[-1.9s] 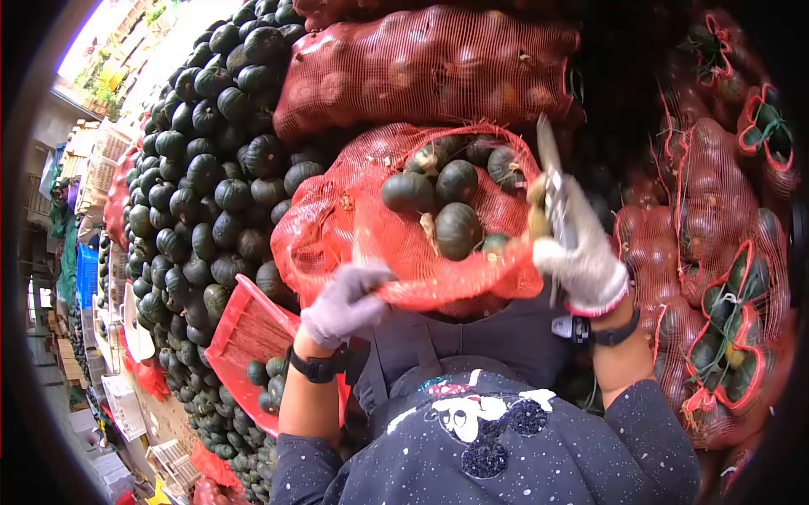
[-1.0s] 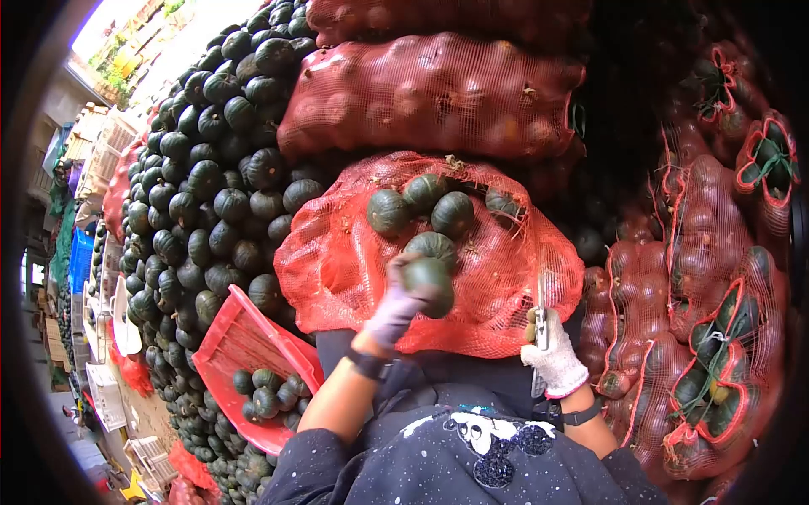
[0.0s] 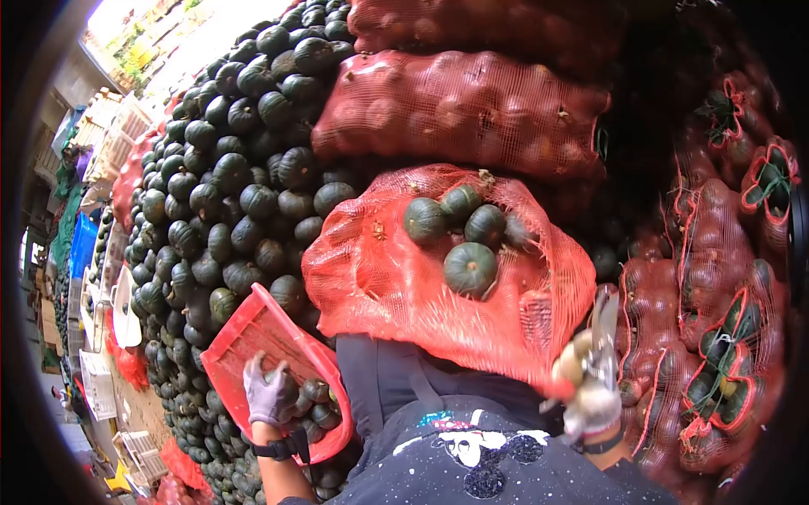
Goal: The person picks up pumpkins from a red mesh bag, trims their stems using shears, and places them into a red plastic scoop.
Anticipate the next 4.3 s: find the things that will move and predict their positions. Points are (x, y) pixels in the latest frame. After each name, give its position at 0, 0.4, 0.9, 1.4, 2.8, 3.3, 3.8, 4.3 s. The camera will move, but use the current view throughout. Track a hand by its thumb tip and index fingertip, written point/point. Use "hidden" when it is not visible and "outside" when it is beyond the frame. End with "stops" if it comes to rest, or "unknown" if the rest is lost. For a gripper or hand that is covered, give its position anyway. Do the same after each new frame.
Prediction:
metal pruning shears: (603, 338) (588, 340) (564, 326) (566, 328) (485, 345) (460, 342) (591, 341) (586, 335)
open red mesh bag: (442, 278) (461, 277) (455, 277) (456, 262) (431, 267) (431, 267) (465, 271) (478, 261)
dark green pumpkin: (426, 220) (420, 213) (501, 182) hidden hidden hidden hidden hidden
large green pumpkin: (470, 269) (470, 269) (487, 236) (508, 191) hidden hidden hidden hidden
dark green pumpkin: (485, 226) (485, 226) (485, 226) hidden (381, 301) (424, 316) hidden hidden
left hand: (280, 367)/(261, 353) (434, 214)/(404, 204) (454, 237)/(447, 202) (495, 215)/(475, 178) (334, 297)/(390, 280) (405, 308)/(430, 290) (291, 303)/(287, 285) (513, 244)/(507, 223)
right hand: (577, 400)/(577, 343) (574, 381)/(575, 338) (557, 360)/(554, 324) (560, 359)/(556, 324) (482, 349)/(482, 325) (464, 363)/(459, 346) (572, 379)/(577, 338) (573, 365)/(569, 333)

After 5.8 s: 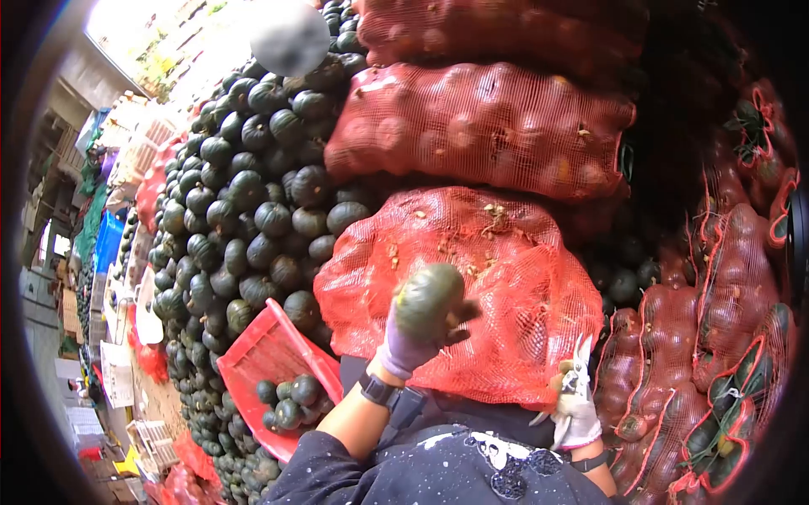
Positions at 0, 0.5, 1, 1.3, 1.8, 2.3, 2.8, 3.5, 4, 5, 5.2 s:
metal pruning shears: (578, 370) (473, 373) (470, 377) (542, 322) (497, 382) (544, 257) (522, 309) (591, 325) (553, 318) (538, 323) (535, 321)
open red mesh bag: (461, 290) (442, 292) (442, 292) (436, 293) (405, 311) (416, 293) (385, 327) (446, 319) (421, 311) (415, 325) (424, 314)
dark green pumpkin: (429, 300) (437, 353) (435, 365) (406, 355) hidden hidden hidden hidden hidden hidden hidden
small green pumpkin: hidden hidden hidden hidden hidden hidden (464, 308) (464, 308) (444, 316) hidden hidden
left hand: (388, 284)/(447, 274) (400, 327)/(453, 330) (417, 331)/(456, 342) (367, 335)/(409, 329) (420, 407)/(435, 338) (443, 380)/(439, 374) (328, 418)/(342, 407) (459, 300)/(456, 276) (422, 300)/(447, 293) (273, 354)/(255, 338) (399, 279)/(389, 249)
right hand: (556, 397)/(563, 361) (480, 383)/(480, 371) (480, 384)/(475, 372) (527, 344)/(525, 319) (502, 354)/(511, 318) (526, 260)/(535, 249) (494, 338)/(506, 309) (565, 347)/(582, 312) (536, 344)/(544, 314) (528, 355)/(523, 318) (526, 354)/(520, 317)

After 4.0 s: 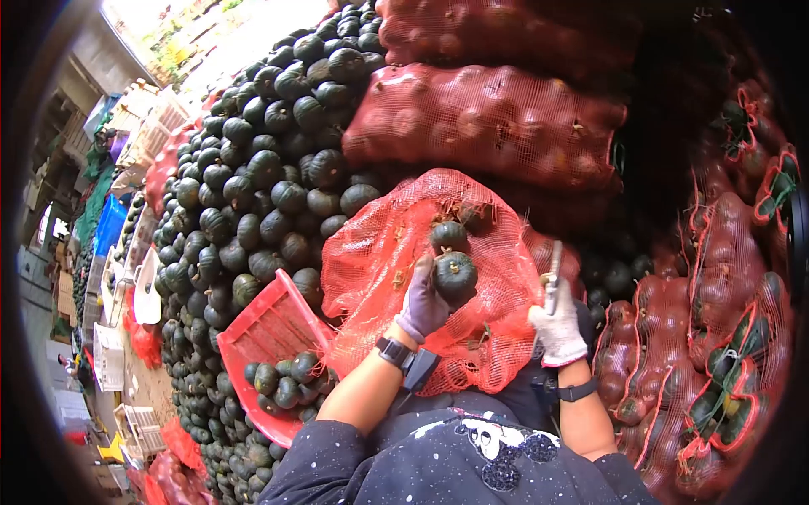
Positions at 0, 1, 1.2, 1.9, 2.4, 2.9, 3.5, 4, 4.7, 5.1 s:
metal pruning shears: (552, 284) (539, 283) (537, 283) (461, 297) (448, 319) (516, 266) (532, 226) (605, 272) (510, 233) (560, 250)
open red mesh bag: (430, 278) (425, 286) (434, 277) (421, 257) (421, 257) (417, 275) (433, 271) (422, 285) (388, 304) (387, 323)
small green pumpkin: (449, 236) (449, 236) (449, 236) (424, 288) (420, 312) (330, 330) hidden hidden hidden hidden
left hand: (434, 258)/(456, 256) (283, 312)/(267, 298) (413, 241)/(403, 217) (429, 296)/(418, 264) (433, 334)/(426, 286) (352, 351)/(332, 296) (351, 259)/(304, 232) (327, 288)/(334, 282) (265, 310)/(274, 318) (238, 304)/(245, 299)
right hand: (537, 309)/(544, 281) (532, 312)/(525, 280) (529, 313)/(522, 281) (468, 306)/(469, 286) (466, 334)/(464, 320) (500, 263)/(510, 257) (520, 220)/(523, 217) (591, 295)/(595, 263) (500, 255)/(492, 228) (552, 265)/(556, 226)

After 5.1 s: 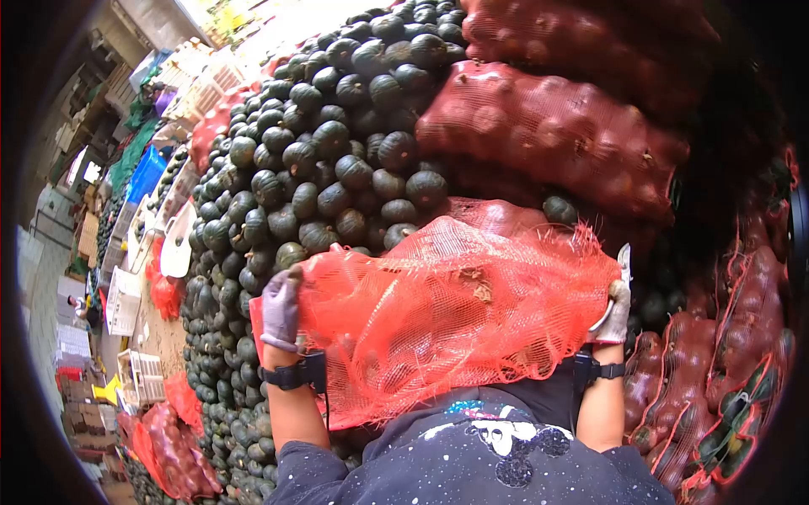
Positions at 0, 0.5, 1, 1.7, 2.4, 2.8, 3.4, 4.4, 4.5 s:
metal pruning shears: (623, 271) (627, 258) (680, 304) (650, 298) (646, 291) (644, 296) (658, 331) (487, 326) (486, 326)
open red mesh bag: (449, 316) (472, 289) (503, 291) (497, 287) (498, 278) (493, 273) (507, 274) stops
dark green pumpkin: hidden hidden hidden hidden (430, 274) (453, 279) (388, 303) (460, 303) (460, 302)
left hand: (294, 273)/(300, 270) (326, 201)/(348, 189) (359, 219)/(367, 214) (479, 227)/(488, 212) (425, 268)/(425, 264) (470, 290)/(446, 261) (352, 303)/(400, 280) (426, 289)/(471, 282) (429, 288)/(472, 283)
right hand: (617, 285)/(621, 249) (624, 248)/(612, 235) (677, 308)/(683, 281) (643, 302)/(649, 279) (639, 297)/(651, 271) (631, 301)/(650, 270) (641, 334)/(663, 306) (490, 342)/(497, 333) (491, 349)/(496, 335)

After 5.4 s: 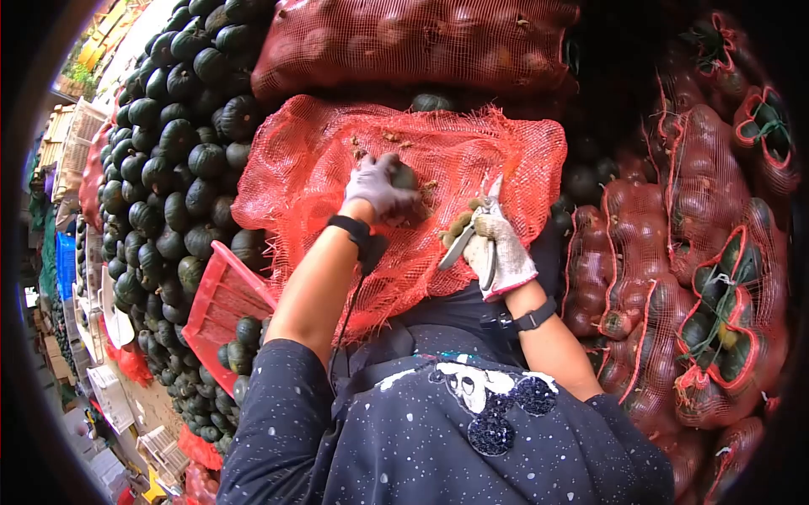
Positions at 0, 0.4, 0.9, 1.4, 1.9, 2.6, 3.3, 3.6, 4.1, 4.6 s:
metal pruning shears: (483, 212) (481, 206) (464, 203) (455, 206) (437, 233) (402, 262) (457, 185) (384, 253) (431, 304) (445, 276)
open red mesh bag: (398, 202) (398, 202) (380, 185) (370, 187) (382, 199) (382, 199) (358, 226) (342, 236) (337, 240) (218, 383)
dark green pumpkin: (399, 187) (597, 38) hidden hidden hidden hidden hidden hidden hidden hidden
ribbed green pumpkin: hidden hidden hidden (338, 145) (365, 239) (382, 255) (245, 356) stops
left hand: (416, 201)/(394, 155) (418, 99)/(425, 89) (327, 111)/(323, 99) (322, 124)/(332, 120) (281, 243)/(330, 213) (308, 242)/(363, 231) (346, 279)/(309, 222) (363, 256)/(372, 244) (317, 195)/(333, 178) (207, 354)/(198, 328)
right hand: (482, 222)/(475, 204) (481, 216)/(472, 200) (460, 223)/(458, 201) (450, 221)/(449, 204) (429, 261)/(429, 231) (412, 323)/(395, 285) (467, 218)/(475, 184) (383, 293)/(367, 253) (398, 334)/(395, 290) (324, 274)/(330, 233)

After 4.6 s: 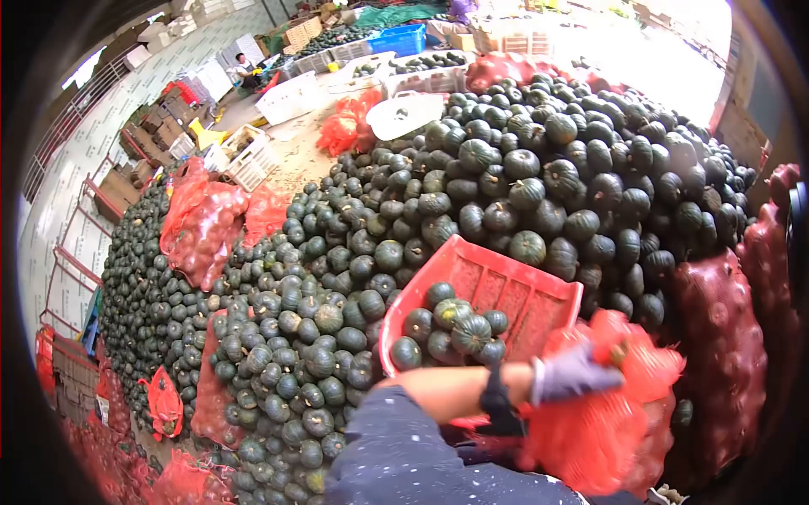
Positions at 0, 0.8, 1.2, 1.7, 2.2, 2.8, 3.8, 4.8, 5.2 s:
metal pruning shears: (666, 495) (670, 483) outside (635, 472) (620, 500) (636, 469) (632, 482) (629, 457) (632, 425)
open red mesh bag: (600, 404) (342, 176) hidden hidden hidden hidden hidden hidden hidden
left hand: (617, 384)/(627, 366) (459, 266)/(455, 255) (629, 386)/(626, 363) (604, 393)/(597, 352) (602, 388)/(599, 346) (599, 385)/(600, 343) (590, 493)/(603, 474) (600, 466)/(601, 455) (596, 404)/(608, 401)
right hand: (645, 435)/(655, 421) (645, 492)/(667, 473) outside (621, 490)/(628, 475) outside (622, 490)/(629, 478) outside/(626, 489) (615, 477)/(616, 467) (623, 433)/(618, 436)

